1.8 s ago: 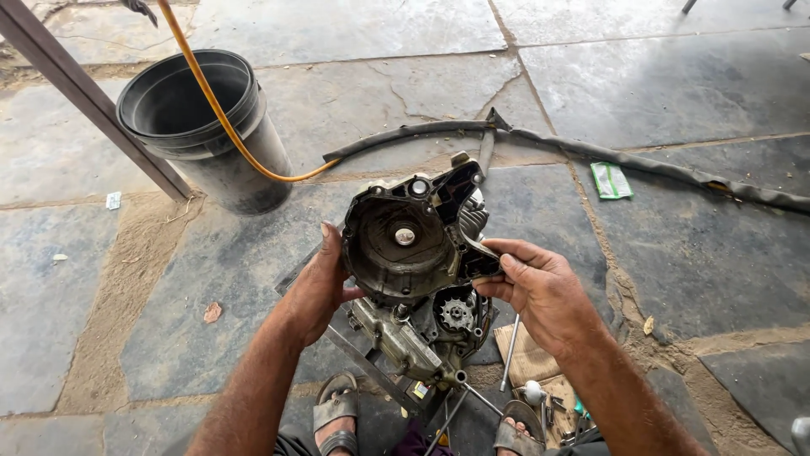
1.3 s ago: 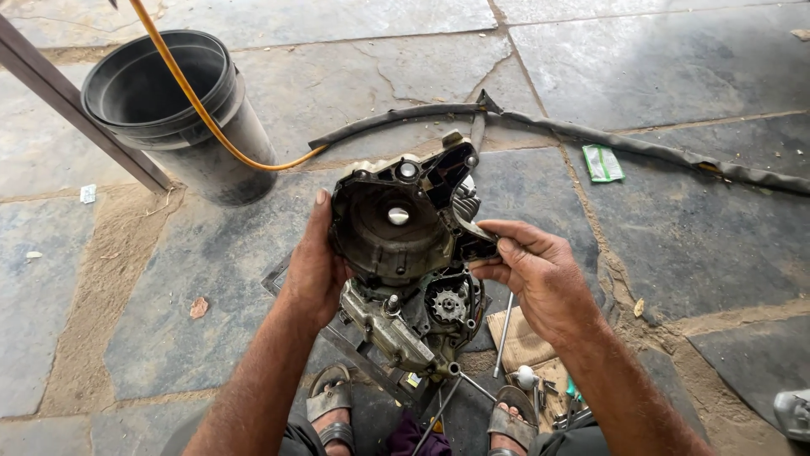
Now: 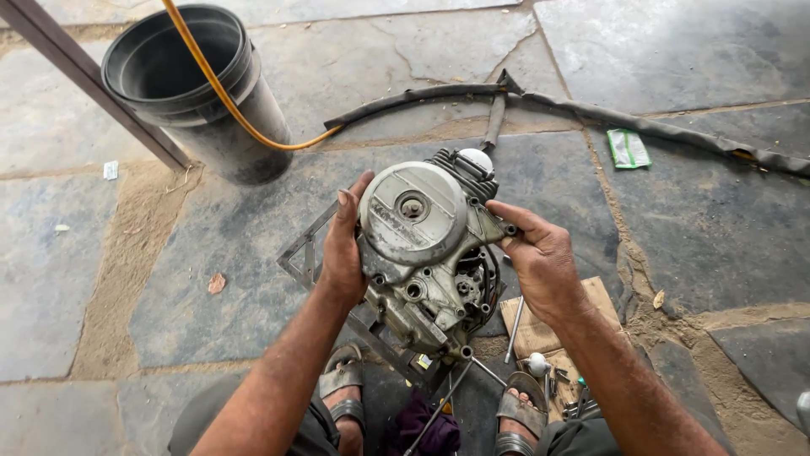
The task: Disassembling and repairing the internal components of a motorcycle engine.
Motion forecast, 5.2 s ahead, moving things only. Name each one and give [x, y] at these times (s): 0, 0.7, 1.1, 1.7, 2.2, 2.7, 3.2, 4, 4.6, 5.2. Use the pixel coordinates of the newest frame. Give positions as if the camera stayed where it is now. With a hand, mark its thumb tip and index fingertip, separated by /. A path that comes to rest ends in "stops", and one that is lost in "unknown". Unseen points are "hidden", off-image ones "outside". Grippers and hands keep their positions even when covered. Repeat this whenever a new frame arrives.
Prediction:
left hand: [341, 194]/[371, 179] [344, 189]/[377, 175] [347, 187]/[379, 177] [361, 188]/[383, 181] [358, 188]/[380, 185] [357, 187]/[380, 186] [356, 186]/[374, 187] [372, 189]/[379, 190] [379, 215]/[382, 203] [377, 214]/[382, 204]
right hand: [501, 244]/[487, 207] [491, 262]/[479, 215] [489, 267]/[477, 219] [486, 271]/[477, 226] [482, 272]/[480, 223] [480, 268]/[479, 220] [477, 263]/[476, 214] [468, 265]/[471, 217] [505, 252]/[494, 222] [504, 254]/[486, 232]

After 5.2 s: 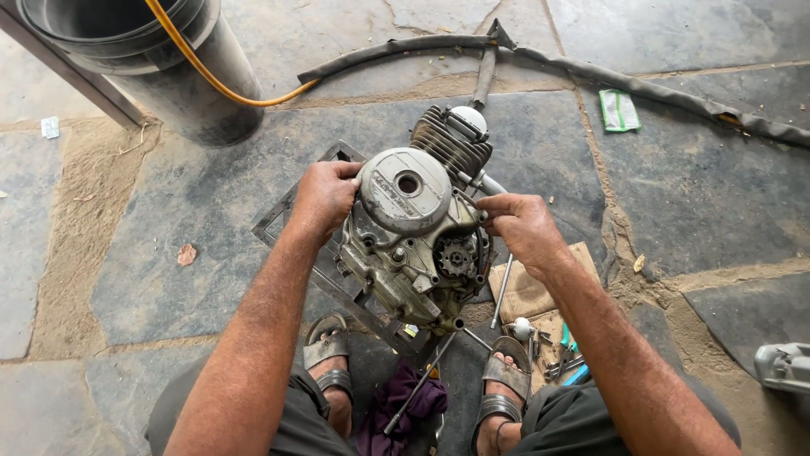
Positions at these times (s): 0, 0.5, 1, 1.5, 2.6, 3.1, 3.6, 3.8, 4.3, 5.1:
silver engine side cover: [408, 209] [409, 211] [411, 204] [414, 200] [415, 206] [411, 208] [419, 209] stops
steel T-handle socket wrench: [505, 277] [505, 277] [505, 277] [474, 225] [498, 225] [468, 233] [469, 167] [446, 172] [432, 235] [426, 243]
left hand: [362, 183]/[368, 171] [365, 184]/[365, 170] [411, 208]/[375, 144] [415, 209]/[379, 145] [416, 210]/[344, 139] [415, 211]/[346, 141] [424, 216]/[350, 183] [429, 233]/[364, 182] [395, 260]/[374, 221] [396, 246]/[365, 215]
right hand: [496, 225]/[478, 203] [501, 227]/[482, 201] [517, 278]/[519, 276] [501, 297]/[513, 296] [580, 229]/[587, 195] [554, 244]/[556, 211] [522, 209]/[520, 168] [518, 211]/[513, 173] [535, 243]/[533, 212] [529, 254]/[522, 218]

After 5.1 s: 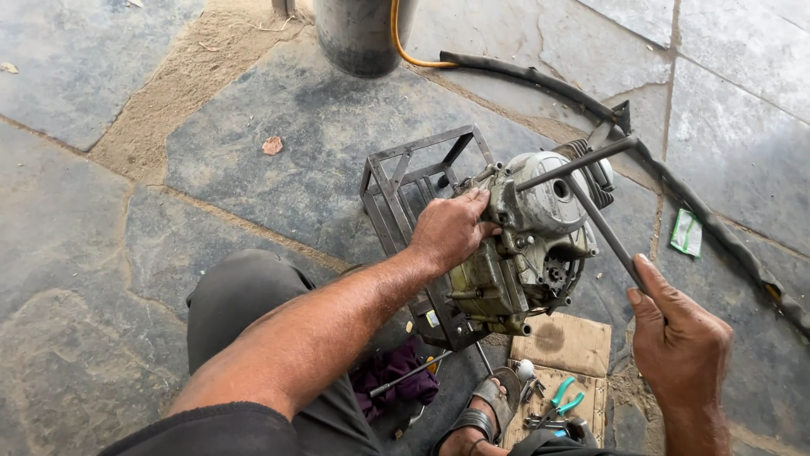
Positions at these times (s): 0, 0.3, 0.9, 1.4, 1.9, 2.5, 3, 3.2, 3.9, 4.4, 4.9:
steel T-handle socket wrench: [602, 228] [602, 231] [639, 235] [638, 244] [641, 242] [649, 249] [660, 242] [645, 248] [644, 257] [631, 257] [622, 254]
left hand: [501, 230]/[485, 191] [499, 229]/[487, 192] [492, 229]/[486, 193] [492, 226]/[490, 187] [495, 225]/[494, 189] [495, 221]/[499, 187] [494, 218]/[494, 186] [494, 220]/[497, 187] [490, 226]/[476, 203] [520, 193]/[477, 168] [532, 198]/[504, 174]
right hand: [630, 294]/[643, 262] [628, 295]/[645, 261] [654, 294]/[675, 263] [657, 302]/[670, 276] [660, 304]/[672, 277] [663, 302]/[671, 276] [669, 301]/[678, 274] [662, 303]/[668, 275] [656, 308]/[667, 281] [649, 315]/[660, 289] [640, 317]/[648, 293]

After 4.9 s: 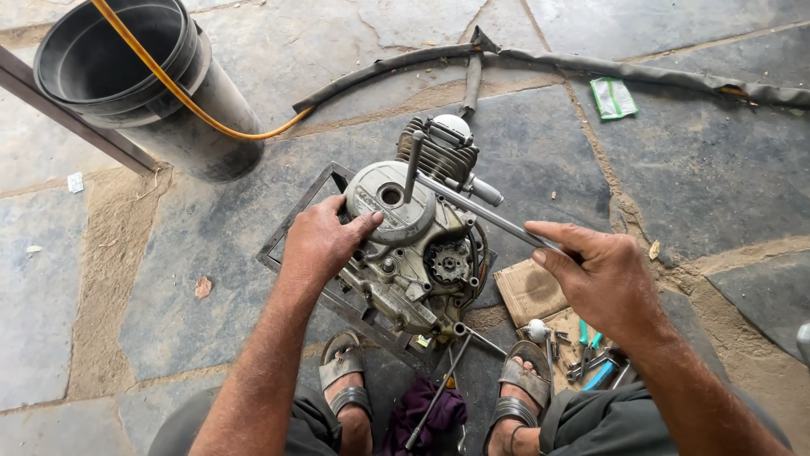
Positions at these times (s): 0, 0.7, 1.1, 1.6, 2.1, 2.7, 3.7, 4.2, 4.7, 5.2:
steel T-handle socket wrench: [483, 213] [470, 218] [467, 217] [490, 210] [489, 216] [462, 219] [469, 188] [495, 195] [517, 209] [510, 230]
left hand: [380, 218]/[352, 208] [385, 221]/[356, 215] [390, 227]/[358, 223] [400, 227]/[365, 218] [394, 230]/[361, 224] [384, 231]/[354, 223] [387, 233]/[355, 226] [387, 231]/[356, 224] [382, 224]/[322, 190] [381, 221]/[319, 187]
right hand: [536, 261]/[531, 231] [527, 265]/[518, 230] [515, 263]/[510, 229] [530, 247]/[527, 224] [527, 259]/[523, 226] [509, 268]/[504, 233] [520, 245]/[513, 214] [549, 248]/[541, 219] [569, 270]/[563, 235] [565, 285]/[556, 256]

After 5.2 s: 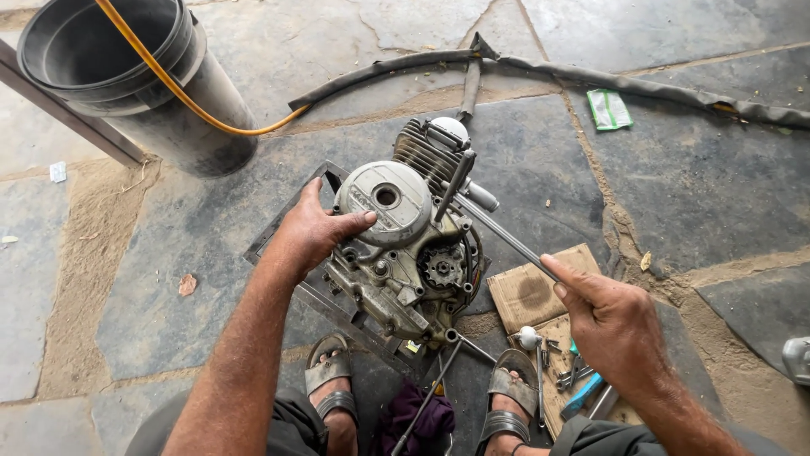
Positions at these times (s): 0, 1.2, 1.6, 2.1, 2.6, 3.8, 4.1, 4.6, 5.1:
steel T-handle socket wrench: [504, 234] [482, 275] [490, 274] [494, 243] [442, 264] [425, 187] [459, 175] [468, 180] [480, 180]
left hand: [373, 219]/[311, 182] [370, 220]/[307, 181] [373, 218]/[310, 182] [370, 217]/[331, 195] [368, 222]/[338, 211] [375, 214]/[355, 212] [377, 220]/[358, 214] stops
right hand: [557, 292]/[548, 262] [560, 314]/[543, 288] [568, 307]/[551, 282] [560, 295]/[551, 264] [508, 303]/[498, 275] [482, 226]/[474, 193] [512, 224]/[506, 194] [518, 226]/[511, 199] [525, 226]/[521, 203]

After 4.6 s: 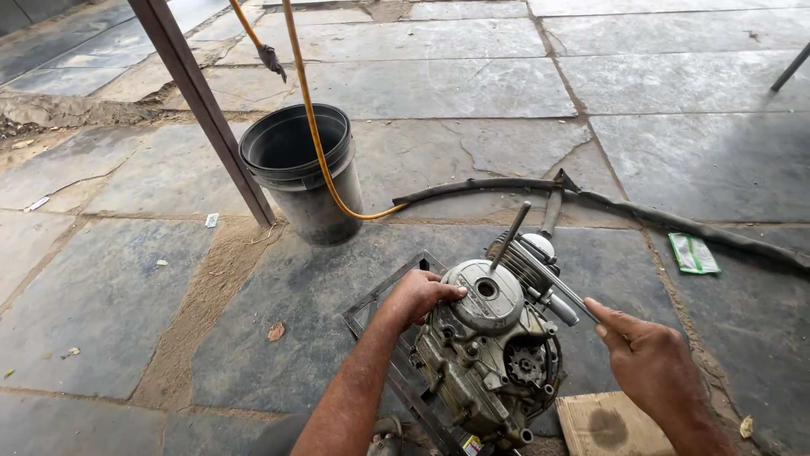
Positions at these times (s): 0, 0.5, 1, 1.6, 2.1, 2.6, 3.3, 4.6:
steel T-handle socket wrench: [557, 281] [567, 283] [569, 288] [726, 305] [650, 401] [633, 433] stops
left hand: [465, 293]/[452, 292] [463, 292]/[452, 293] [457, 292]/[447, 290] [445, 279]/[437, 269] [449, 281]/[440, 270] [447, 276]/[434, 263] [450, 272]/[438, 265] [446, 280]/[427, 271]
right hand: [601, 331]/[595, 305] [607, 332]/[604, 311] [606, 333]/[604, 310] [720, 340]/[726, 337] [641, 415]/[642, 421] outside outside [593, 288]/[593, 281]

